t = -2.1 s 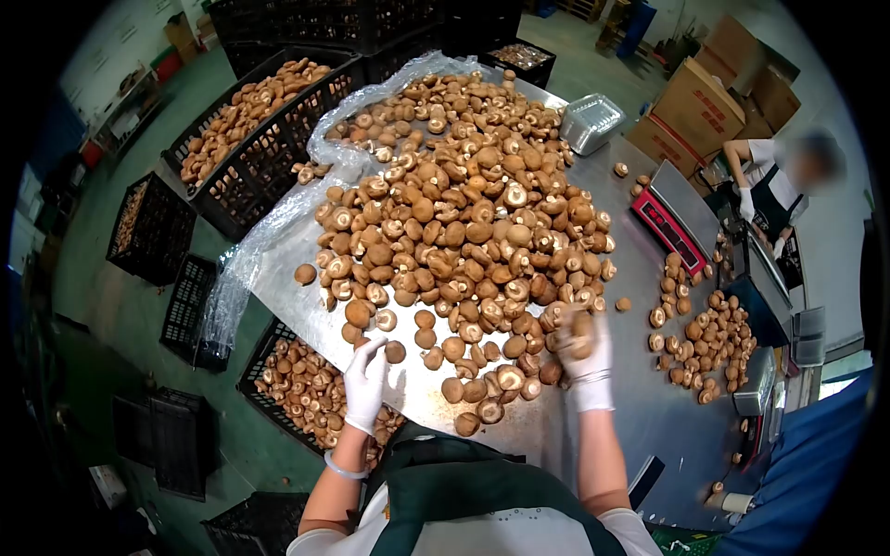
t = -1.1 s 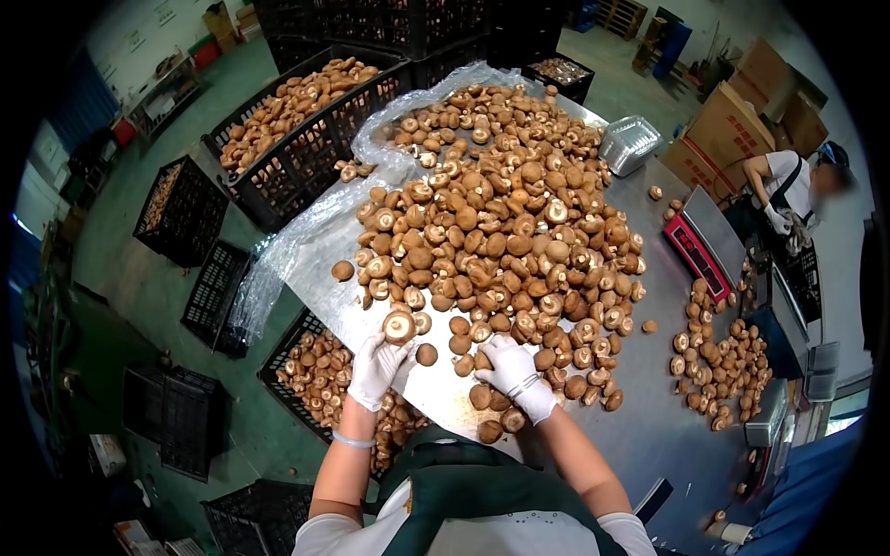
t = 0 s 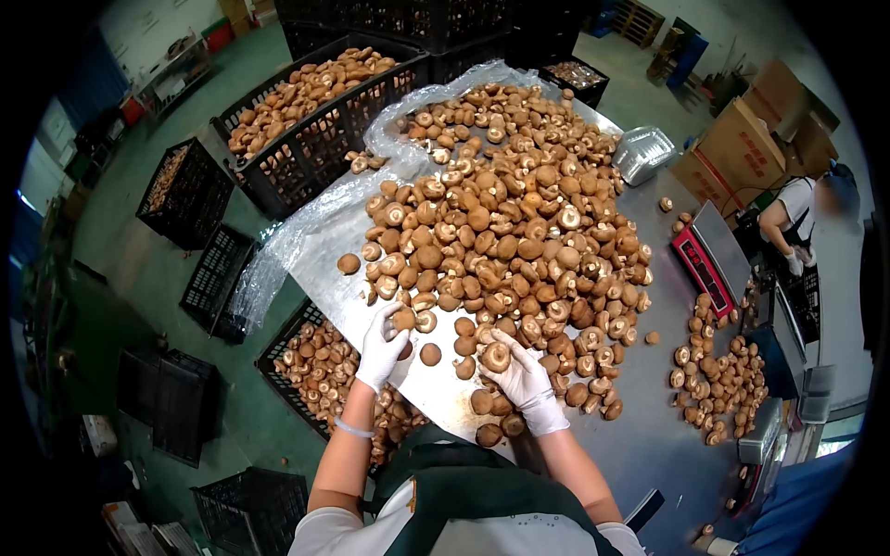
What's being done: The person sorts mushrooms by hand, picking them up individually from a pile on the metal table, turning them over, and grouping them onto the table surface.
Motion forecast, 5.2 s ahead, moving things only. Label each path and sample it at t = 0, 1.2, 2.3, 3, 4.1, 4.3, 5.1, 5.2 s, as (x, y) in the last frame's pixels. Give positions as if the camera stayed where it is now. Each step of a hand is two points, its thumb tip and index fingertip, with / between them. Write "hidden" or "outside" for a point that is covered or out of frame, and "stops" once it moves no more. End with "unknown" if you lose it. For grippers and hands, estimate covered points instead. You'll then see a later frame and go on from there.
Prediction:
handful of brown mushrooms: (495, 357) (469, 321) (461, 308) (458, 320) (664, 356) (706, 354) hidden hidden
left hand: (409, 336)/(403, 309) (353, 281)/(354, 276) (390, 256)/(394, 228) (418, 309)/(437, 297) (421, 376)/(421, 362) (408, 372)/(407, 359) (472, 407)/(467, 367) (464, 387)/(453, 349)
right hand: (516, 343)/(495, 332) (473, 316)/(468, 306) (468, 291)/(455, 288) (491, 307)/(463, 299) (689, 349)/(671, 339) (726, 364)/(712, 349) (474, 406)/(482, 372) (466, 390)/(471, 353)

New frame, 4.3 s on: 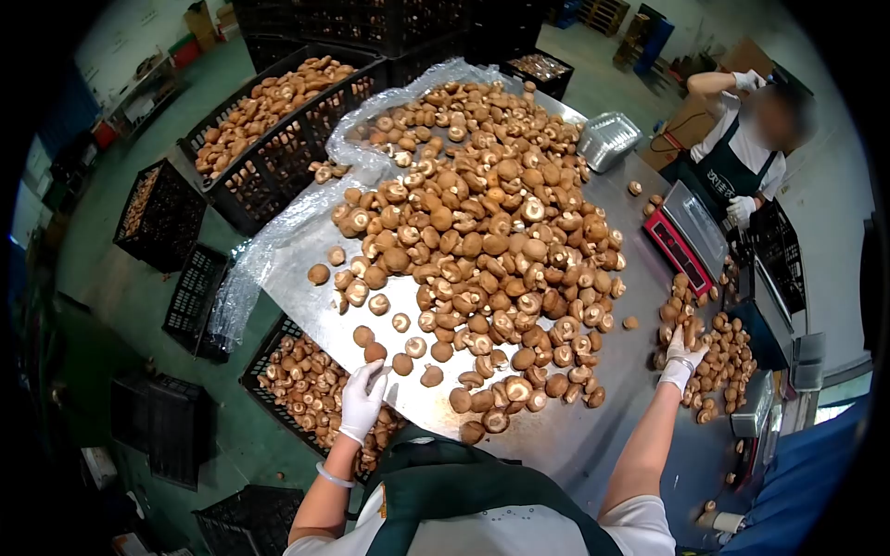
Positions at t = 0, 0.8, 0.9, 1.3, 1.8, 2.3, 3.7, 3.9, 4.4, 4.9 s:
left hand: (383, 377)/(381, 363) (452, 406)/(442, 367) (442, 387)/(426, 351) (436, 383)/(420, 348) (436, 383)/(423, 348) (434, 380)/(424, 348) (436, 378)/(425, 347) (434, 378)/(425, 348) (431, 381)/(426, 353) (491, 370)/(510, 365)
right hand: (709, 342)/(693, 328) (453, 405)/(457, 371) (443, 390)/(444, 353) (503, 343)/(532, 304) (484, 411)/(495, 373) (593, 279)/(602, 270) (583, 301)/(586, 294) (559, 318)/(554, 309) (552, 357)/(565, 348) (556, 338)/(565, 322)

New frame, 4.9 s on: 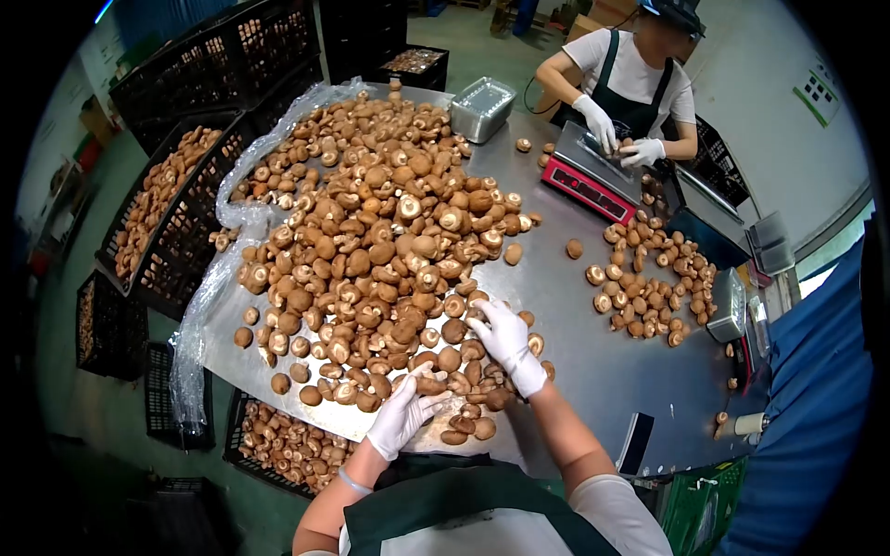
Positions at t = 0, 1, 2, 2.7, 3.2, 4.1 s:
brown mushroom: (430, 385) (391, 395) hidden hidden hidden hidden
brown mushroom: (455, 331) (448, 355) hidden hidden hidden hidden
handful of brown mushrooms: hidden hidden hidden (365, 338) (340, 371) hidden
handful of brown mushrooms: hidden hidden hidden (439, 247) (465, 284) hidden
left hand: (409, 377)/(430, 365) (387, 409)/(385, 374) (415, 340)/(392, 311) (351, 338)/(365, 323) (320, 376)/(337, 341) (313, 385)/(290, 367)
right hand: (470, 323)/(474, 303) (458, 363)/(440, 335) (602, 263)/(583, 259) (436, 246)/(440, 234) (471, 263)/(458, 249) (452, 310)/(445, 297)

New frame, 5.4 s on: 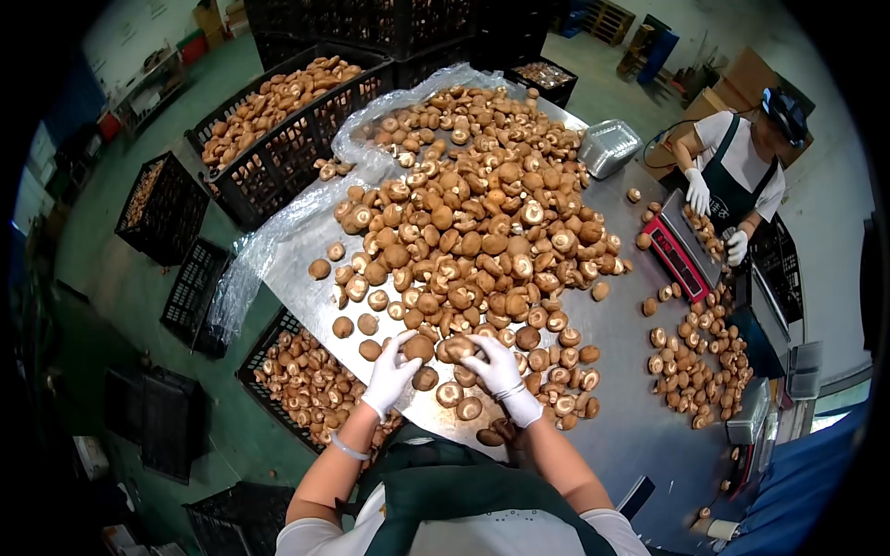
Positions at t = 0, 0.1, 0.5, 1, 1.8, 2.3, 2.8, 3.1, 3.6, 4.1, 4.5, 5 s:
brown mushroom: (417, 349) (419, 350) (493, 383) hidden hidden hidden hidden hidden hidden hidden hidden hidden
brown mushroom: (459, 347) (473, 338) (506, 369) (509, 395) hidden hidden hidden hidden hidden hidden hidden hidden
handful of brown mushrooms: hidden hidden hidden hidden hidden hidden hidden (418, 345) (451, 350) (443, 336) (450, 338) (440, 353)
left hand: (422, 362)/(416, 333) (418, 361)/(415, 334) (466, 374)/(471, 361) (461, 367)/(453, 338) (391, 364)/(376, 337) (349, 375)/(337, 359) (406, 384)/(400, 359) (322, 370)/(309, 356) (407, 266)/(386, 246) (423, 333)/(422, 308) (379, 277)/(373, 260) (402, 279)/(389, 251)
right hand: (464, 358)/(469, 336) (477, 346)/(478, 330) (522, 330)/(507, 323) (525, 362)/(491, 356) (662, 337)/(641, 324) (401, 362)/(397, 343) (411, 354)/(410, 332) (423, 341)/(420, 329) (464, 328)/(445, 334) (448, 315)/(430, 305) (463, 318)/(444, 307) (461, 330)/(435, 327)

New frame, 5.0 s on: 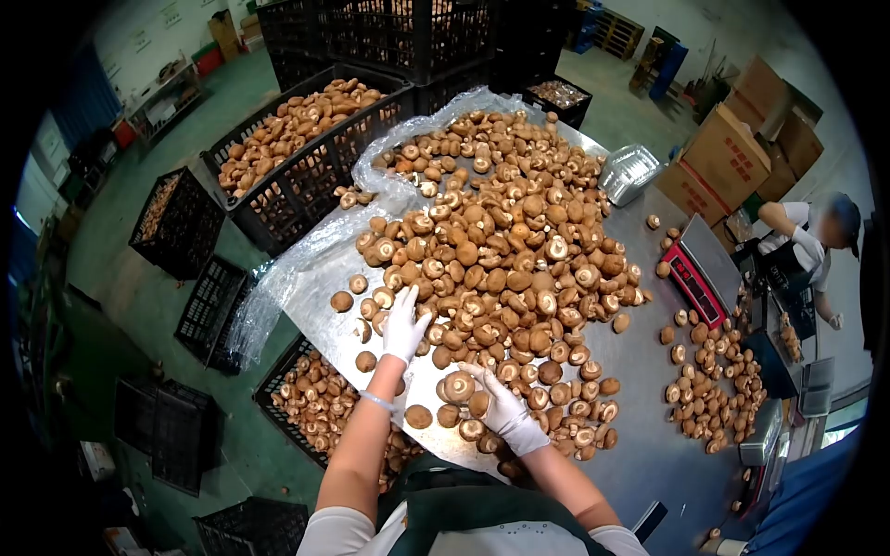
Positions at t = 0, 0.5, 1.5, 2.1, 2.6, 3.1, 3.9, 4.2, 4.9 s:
handful of brown mushrooms: (466, 392) (479, 398) (491, 395) (506, 418) (698, 382) hidden hidden hidden hidden
handful of brown mushrooms: hidden hidden hidden hidden hidden hidden (547, 352) (537, 373) (478, 392)
left hand: (426, 315)/(413, 286) (426, 308)/(415, 289) (446, 313)/(448, 290) (506, 398)/(513, 381) (462, 402)/(467, 387) (473, 292)/(468, 270) (441, 334)/(443, 311) (501, 379)/(504, 365) (463, 374)/(483, 370)
right hand: (487, 370)/(460, 365) (499, 377)/(472, 371) (519, 373)/(484, 370) (521, 398)/(498, 384) (722, 393)/(706, 380) (492, 297)/(494, 262) (552, 351)/(542, 334) (562, 361)/(549, 342) (538, 302)/(555, 288)

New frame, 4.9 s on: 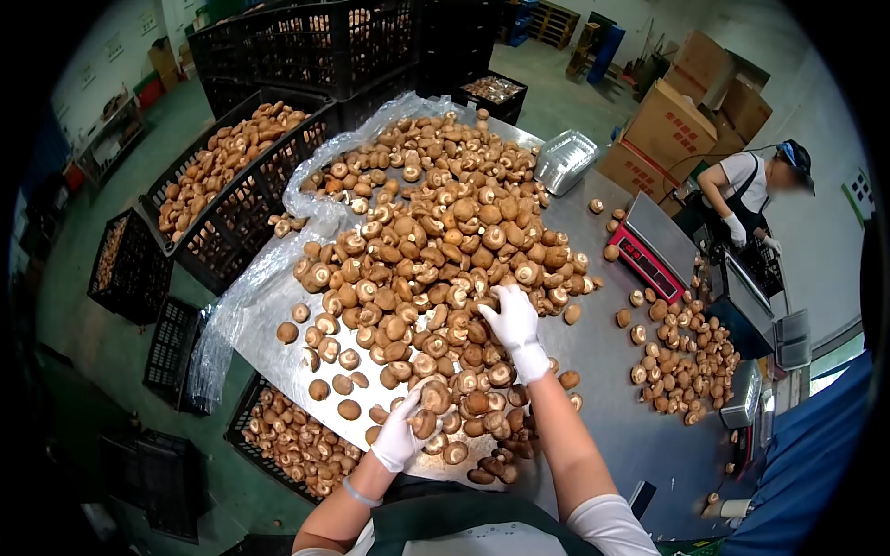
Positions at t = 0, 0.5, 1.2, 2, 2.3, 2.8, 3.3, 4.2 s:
handful of brown mushrooms: (430, 407) (423, 411) (452, 440) hidden hidden hidden hidden hidden
brown mushroom: (489, 300) (462, 357) hidden hidden hidden hidden hidden hidden
left hand: (412, 392)/(432, 384) (397, 394)/(420, 382) (443, 433)/(437, 405) (401, 411)/(397, 395) (377, 366)/(372, 350) (290, 274)/(293, 276) (326, 230)/(330, 231) (448, 272)/(445, 252)
right hand: (479, 308)/(495, 291) (466, 375)/(465, 342) (477, 416)/(433, 419) (616, 329)/(602, 321) (388, 354)/(387, 317) (418, 401)/(413, 366) (421, 400)/(415, 372) (451, 379)/(458, 350)

